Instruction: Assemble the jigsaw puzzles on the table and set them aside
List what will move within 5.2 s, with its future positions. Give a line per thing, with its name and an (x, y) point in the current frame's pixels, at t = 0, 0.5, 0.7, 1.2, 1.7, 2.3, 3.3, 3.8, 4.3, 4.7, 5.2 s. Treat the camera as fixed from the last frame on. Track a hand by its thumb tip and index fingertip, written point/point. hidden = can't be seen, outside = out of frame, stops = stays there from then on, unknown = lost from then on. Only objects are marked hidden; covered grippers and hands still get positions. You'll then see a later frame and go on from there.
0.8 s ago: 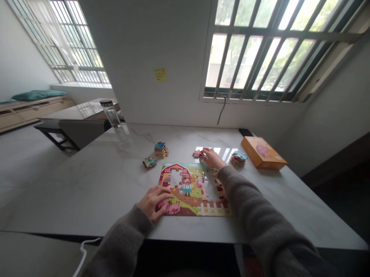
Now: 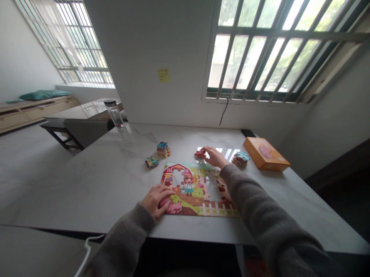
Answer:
red barn door puzzle piece: (200, 154) (187, 170) (186, 171) (181, 167) (184, 172) (185, 175) (177, 184) (178, 185) (180, 184) stops
red barn window puzzle piece: (201, 155) (190, 169) (191, 169) (205, 167) stops
left hand: (169, 202)/(175, 195) (185, 177)/(187, 168) (185, 178)/(188, 173) (180, 173)/(179, 172) (184, 178)/(183, 173) (186, 180)/(182, 176) (170, 182)/(175, 186) (173, 186)/(179, 188) (174, 189)/(182, 188) (175, 186)/(181, 187) (174, 184)/(179, 185)
right hand: (204, 157)/(201, 152) (194, 176)/(192, 167) (194, 178)/(191, 168) (205, 171)/(203, 167) (206, 170)/(203, 170) (190, 182)/(189, 177) (180, 188)/(178, 185) (183, 187)/(180, 185) (184, 187)/(181, 187) (204, 161)/(200, 160) (206, 170)/(209, 167)

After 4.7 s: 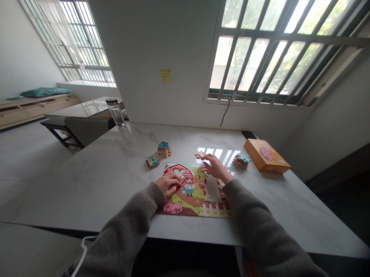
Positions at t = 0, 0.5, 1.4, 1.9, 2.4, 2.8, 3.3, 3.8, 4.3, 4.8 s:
red barn window puzzle piece: (203, 169) (205, 168) (192, 173) (196, 170) (192, 167) (191, 169) (185, 175) (180, 173) stops
left hand: (176, 186)/(181, 188) (174, 184)/(180, 186) (193, 168)/(189, 168) (194, 172)/(191, 169) (189, 166)/(186, 165) (188, 177)/(190, 166) (177, 175)/(178, 173) (176, 176)/(178, 176) (179, 178)/(183, 176) (179, 176)/(184, 177)
right hand: (205, 162)/(201, 160) (207, 171)/(210, 167) (191, 180)/(195, 182) (198, 170)/(197, 167) (196, 175)/(197, 162) (195, 177)/(197, 162) (195, 180)/(190, 172) (189, 184)/(182, 176) stops

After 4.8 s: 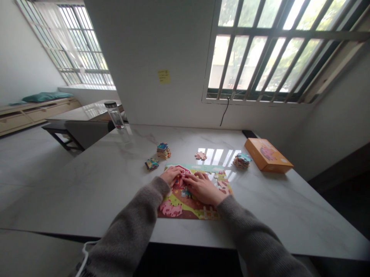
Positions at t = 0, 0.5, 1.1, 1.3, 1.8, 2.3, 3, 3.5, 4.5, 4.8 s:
pink cow-spotted puzzle piece: (201, 155) (201, 155) (200, 156) (201, 156) (194, 169) (200, 170) stops
left hand: (179, 178)/(183, 178) (181, 179)/(185, 179) (182, 179)/(186, 179) (181, 177)/(186, 175) (189, 180)/(190, 171) (196, 178)/(197, 169) (196, 175)/(197, 167) (194, 174)/(199, 170) (197, 176)/(198, 166) (197, 173)/(196, 164)
right hand: (188, 189)/(181, 180) (202, 161)/(198, 159) (203, 159)/(202, 156) (203, 160)/(202, 154) (196, 180)/(193, 173) (203, 168)/(201, 165) (201, 176)/(199, 163) (202, 170)/(201, 161) (204, 170)/(201, 165) (204, 174)/(200, 166)

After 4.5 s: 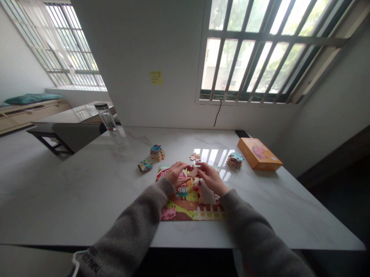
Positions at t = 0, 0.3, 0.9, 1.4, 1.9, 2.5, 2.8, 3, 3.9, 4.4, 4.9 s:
pink cow-spotted puzzle piece: (194, 172) (192, 170) (194, 172) (205, 194) (206, 196) (208, 198) (210, 199) stops
left hand: (191, 177)/(191, 167) (190, 174)/(189, 165) (189, 177)/(193, 168) (191, 182)/(194, 181) (191, 183)/(195, 182) (201, 205)/(209, 205) (203, 209)/(211, 208) (204, 209)/(211, 208) (206, 207)/(212, 207) (198, 191)/(201, 191) (189, 181)/(191, 180)
right hand: (197, 170)/(195, 166) (198, 175)/(194, 167) (197, 178)/(196, 168) (213, 197)/(209, 196) (216, 201)/(211, 203) (216, 203)/(211, 204) (219, 199)/(213, 197) (219, 197)/(215, 197) (219, 197)/(216, 201) (208, 170)/(204, 169) (197, 160)/(199, 158)

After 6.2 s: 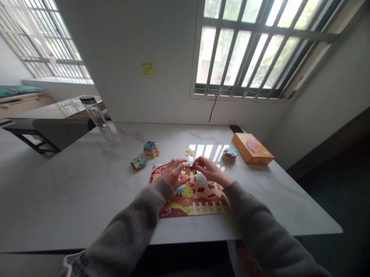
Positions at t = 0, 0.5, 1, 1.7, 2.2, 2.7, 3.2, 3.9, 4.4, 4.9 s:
pink cow-spotted puzzle piece: (191, 167) (195, 170) (204, 172) (201, 184) (203, 184) stops
yellow-green puzzle piece: (190, 153) (190, 153) (190, 153) (190, 153) (190, 153) (190, 153) (190, 153) (190, 153) (182, 161) (185, 169)
left hand: (189, 176)/(189, 167) (191, 178)/(189, 172) (189, 177)/(191, 170) (192, 187)/(196, 183) (194, 191)/(201, 186) (197, 196)/(203, 188) (193, 185)/(196, 182) (181, 176)/(183, 174) (180, 161)/(177, 162) (184, 166)/(182, 165)
right hand: (195, 165)/(194, 165) (199, 173)/(196, 166) (204, 178)/(203, 171) (206, 185)/(202, 182) (208, 183)/(204, 183) (216, 183)/(209, 188) (206, 168)/(202, 167) (192, 158)/(193, 151) (184, 162)/(189, 163) (188, 172)/(187, 161)

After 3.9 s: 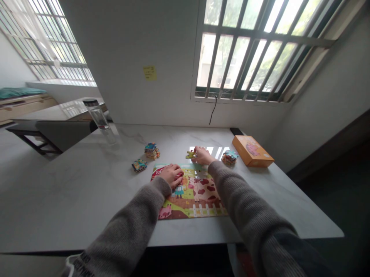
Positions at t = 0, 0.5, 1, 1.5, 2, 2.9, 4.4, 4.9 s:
farm scene jigsaw puzzle: (187, 190) (187, 190) (187, 190) (187, 190) (187, 190) (187, 190) (191, 182) (190, 169)
yellow-green puzzle piece: (191, 155) (183, 162) (185, 170) (188, 169) (194, 171) (199, 176) (201, 170) (201, 170)
left hand: (182, 178)/(183, 176) (181, 163)/(178, 164) (184, 168)/(183, 166) (186, 175)/(188, 167) (187, 177)/(189, 171) (195, 190)/(199, 178) (173, 206)/(176, 189) (176, 187)/(179, 176)
right hand: (192, 159)/(194, 153) (185, 164)/(190, 165) (189, 174)/(188, 163) (191, 171)/(190, 163) (198, 176)/(193, 171) (207, 177)/(200, 175) (217, 205)/(210, 195) (212, 186)/(205, 179)

